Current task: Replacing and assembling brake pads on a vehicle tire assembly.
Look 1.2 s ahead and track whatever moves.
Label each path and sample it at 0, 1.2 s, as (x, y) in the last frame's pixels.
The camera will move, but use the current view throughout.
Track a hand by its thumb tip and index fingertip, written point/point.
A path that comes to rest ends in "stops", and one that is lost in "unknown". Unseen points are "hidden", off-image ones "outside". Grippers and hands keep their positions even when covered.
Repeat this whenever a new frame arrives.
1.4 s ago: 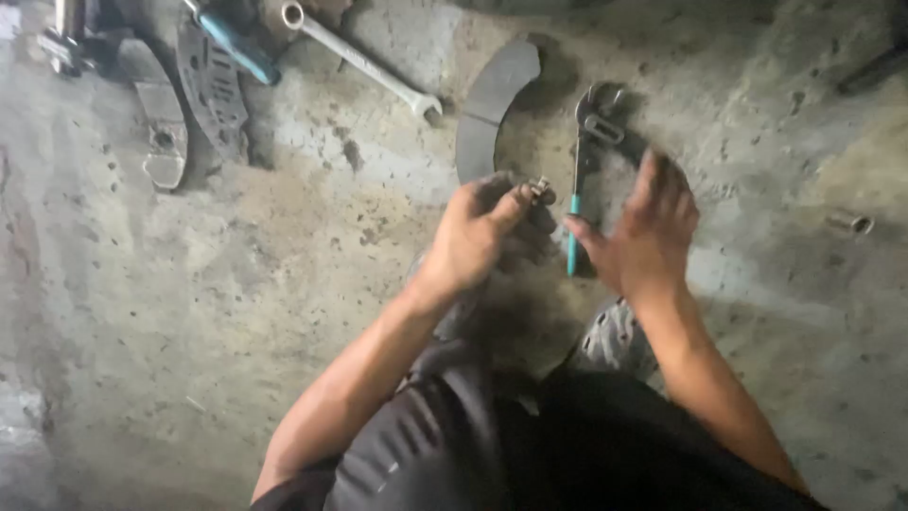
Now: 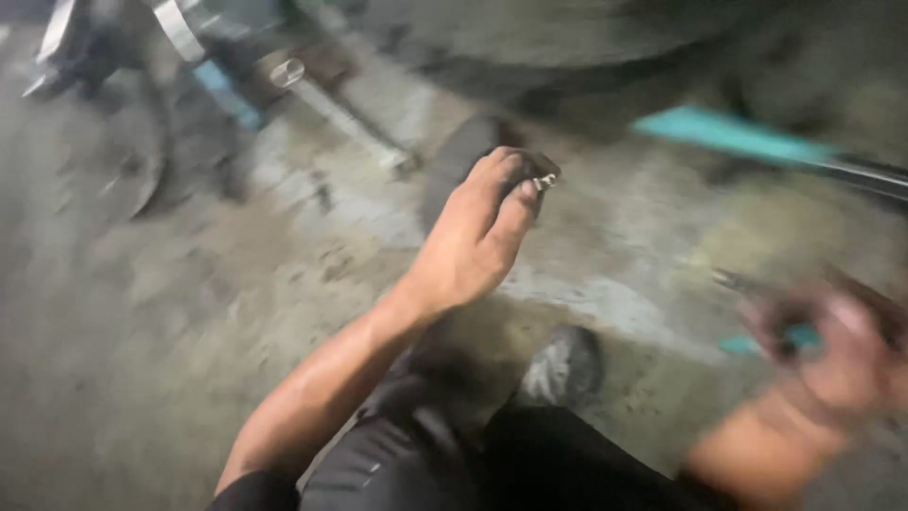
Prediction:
teal-handled groove-joint pliers: (837, 241) (633, 361)
small metal spring clip: (545, 180) (463, 267)
left hand: (528, 197)/(539, 184) (423, 278)/(412, 266)
right hand: (801, 311)/(790, 296) (638, 386)/(594, 343)

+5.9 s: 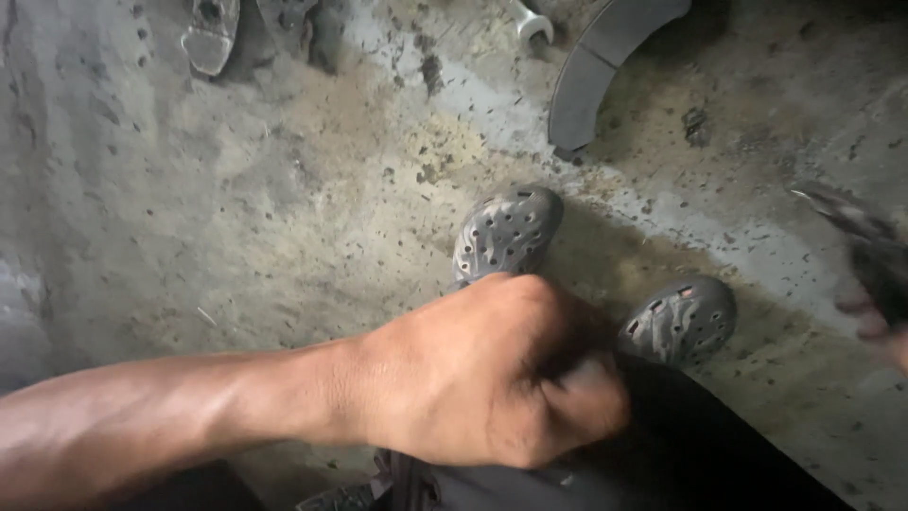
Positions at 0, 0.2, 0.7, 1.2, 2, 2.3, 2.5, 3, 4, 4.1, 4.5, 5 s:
teal-handled groove-joint pliers: (872, 248) (776, 234) (778, 256) stops
new dark gray curved brake pad: (599, 60) (599, 60) (599, 60) (637, 4) outside hidden hidden hidden hidden hidden hidden hidden
small metal spring clip: hidden hidden (721, 263) (855, 206) (872, 132) (818, 183) outside (818, 427) (713, 463) (714, 466) (758, 475) (738, 415)
left hand: (568, 391)/(533, 413) (597, 336)/(573, 377) (701, 236)/(694, 278) (599, 73)/outside outside unknown
right hand: (864, 328)/(858, 309) (784, 273)/(800, 243) (725, 299)/(722, 257) outside (860, 150)/(855, 121) (799, 216)/(819, 167) (882, 329)/outside (830, 475)/(863, 433) outside/(731, 457) outside/(738, 462) (742, 510)/(796, 479) (722, 442)/(772, 395)

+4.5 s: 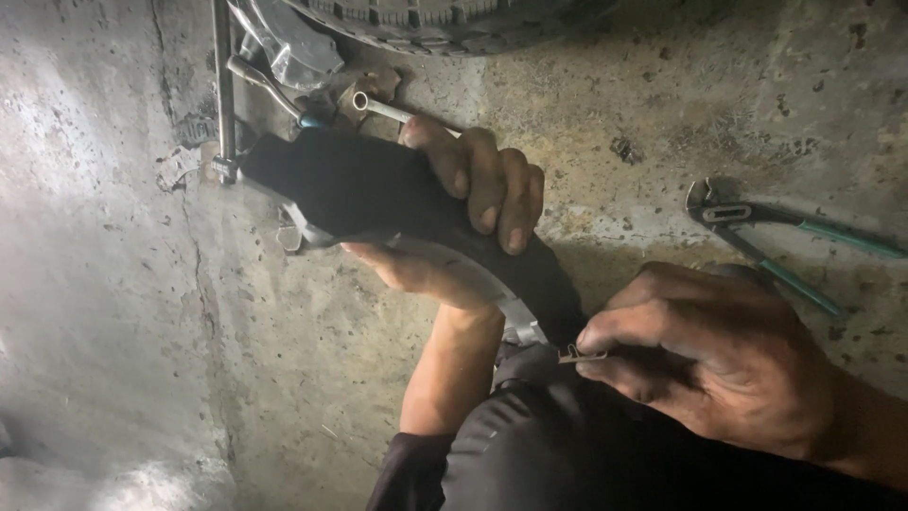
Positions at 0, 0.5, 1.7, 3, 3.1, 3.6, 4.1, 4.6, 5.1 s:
teal-handled groove-joint pliers: (775, 238) (775, 238) (775, 238) (775, 238) (748, 248) (760, 257) (737, 168) (651, 159) (655, 166)
new dark gray curved brake pad: (418, 213) (422, 215) (487, 136) (501, 165) stops
small metal spring clip: (580, 355) (597, 333) (636, 182) hidden hidden (586, 80) (584, 85) (588, 91) (595, 100)
left hand: (335, 248)/(453, 197) (341, 258)/(458, 179) (498, 176)/(493, 156) (599, 152)/(606, 134) (601, 142)/(612, 120) (585, 136)/(605, 79) (593, 121)/(587, 77) (584, 119)/(595, 86) (580, 121)/(594, 102)
right hand: (593, 386)/(589, 347) (603, 357)/(603, 312) (636, 201)/(643, 188) (713, 261)/(780, 198) (723, 274)/(798, 216) (786, 327)/(824, 259) (722, 236)/(754, 201) (692, 229)/(701, 157) (696, 238)/(707, 148)

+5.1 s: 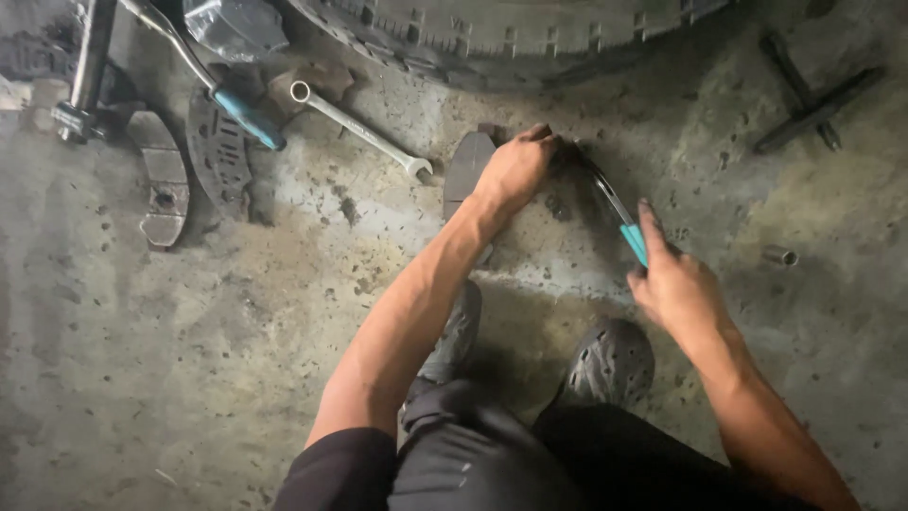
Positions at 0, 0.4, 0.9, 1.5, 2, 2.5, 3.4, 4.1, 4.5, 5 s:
teal-handled groove-joint pliers: (616, 207) (619, 199) (603, 203) (604, 208) (634, 202) (609, 220) (606, 222) (607, 218) (602, 219) (671, 198)
small metal spring clip: (559, 142) (554, 136) (558, 138) (556, 144) (559, 142) (564, 151) (568, 151) (562, 155) (565, 154) (595, 269)
left hand: (543, 157)/(557, 144) (538, 161)/(553, 139) (538, 155)/(555, 136) (540, 162)/(556, 148) (546, 167)/(558, 143) (554, 178)/(564, 140) (555, 178)/(574, 151) (557, 176)/(568, 150) (548, 182)/(567, 153) (593, 257)/(590, 258)
right hand: (632, 276)/(649, 202) (630, 270)/(656, 211) (618, 271)/(640, 224) (615, 275)/(643, 237) (616, 273)/(642, 258) (593, 288)/(616, 268) (608, 264)/(599, 280) (592, 282)/(619, 265) (581, 288)/(609, 269) (612, 267)/(609, 245)

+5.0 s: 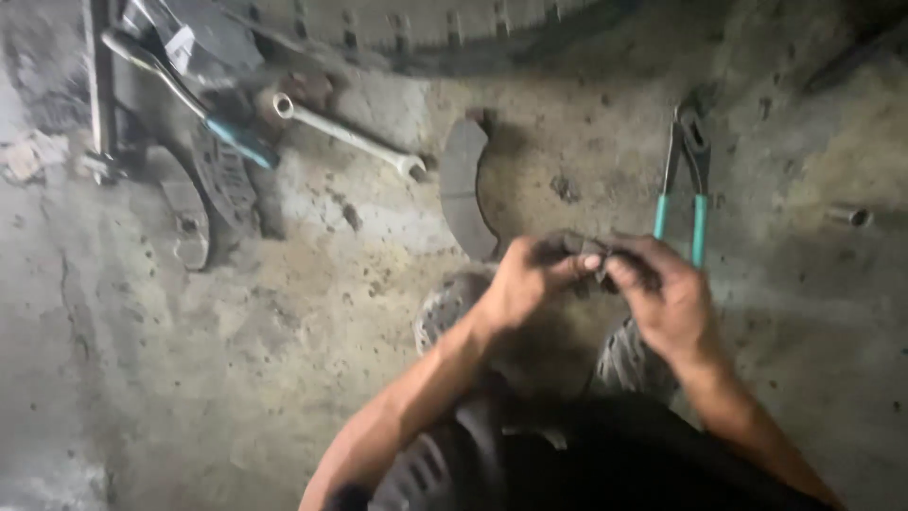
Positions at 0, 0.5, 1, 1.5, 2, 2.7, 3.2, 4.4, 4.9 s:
new dark gray curved brake pad: (461, 192) (461, 192) (458, 219) (463, 255) (475, 221) (631, 252) (338, 215) (312, 305) (326, 286)
small metal spring clip: (600, 265) (659, 233) (545, 125) (555, 157) (569, 244) (796, 128) (604, 209) (539, 432) (516, 416)
left hand: (592, 256)/(593, 253) (464, 230)/(499, 195) (466, 257)/(504, 215) (422, 223)/(483, 221) (422, 212)/(473, 190) (622, 312)/(610, 234) (224, 364)/(471, 228) (238, 265)/(381, 268) (275, 280)/(392, 263)
right hand: (621, 261)/(618, 235) (693, 214)/(688, 218) (617, 212)/(605, 209) (545, 162)/(554, 142) (571, 211)/(573, 203) (836, 129)/(851, 128) (609, 228)/(591, 200) (555, 452)/(542, 407) (527, 444)/(519, 392)

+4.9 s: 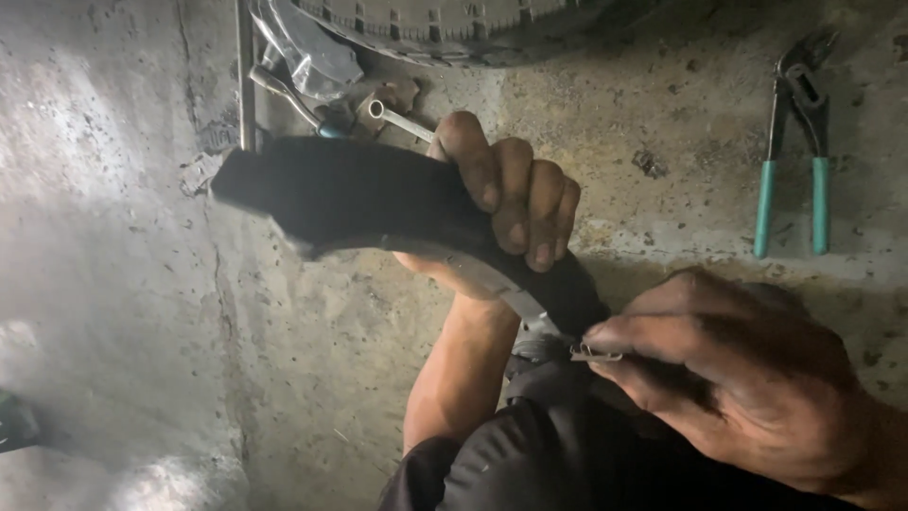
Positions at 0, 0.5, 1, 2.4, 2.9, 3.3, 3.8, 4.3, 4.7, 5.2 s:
new dark gray curved brake pad: (418, 213) (433, 207) (438, 220) outside outside (137, 126) (285, 205) (276, 29) (265, 46) (265, 46)
small metal spring clip: (593, 353) (606, 340) (597, 339) hidden hidden hidden hidden hidden hidden hidden
left hand: (375, 208)/(475, 198) (385, 236)/(489, 196) (399, 228)/(498, 204) unknown
right hand: (603, 391)/(596, 335) (626, 367)/(616, 318) (621, 361)/(622, 323) (720, 30)/outside unknown

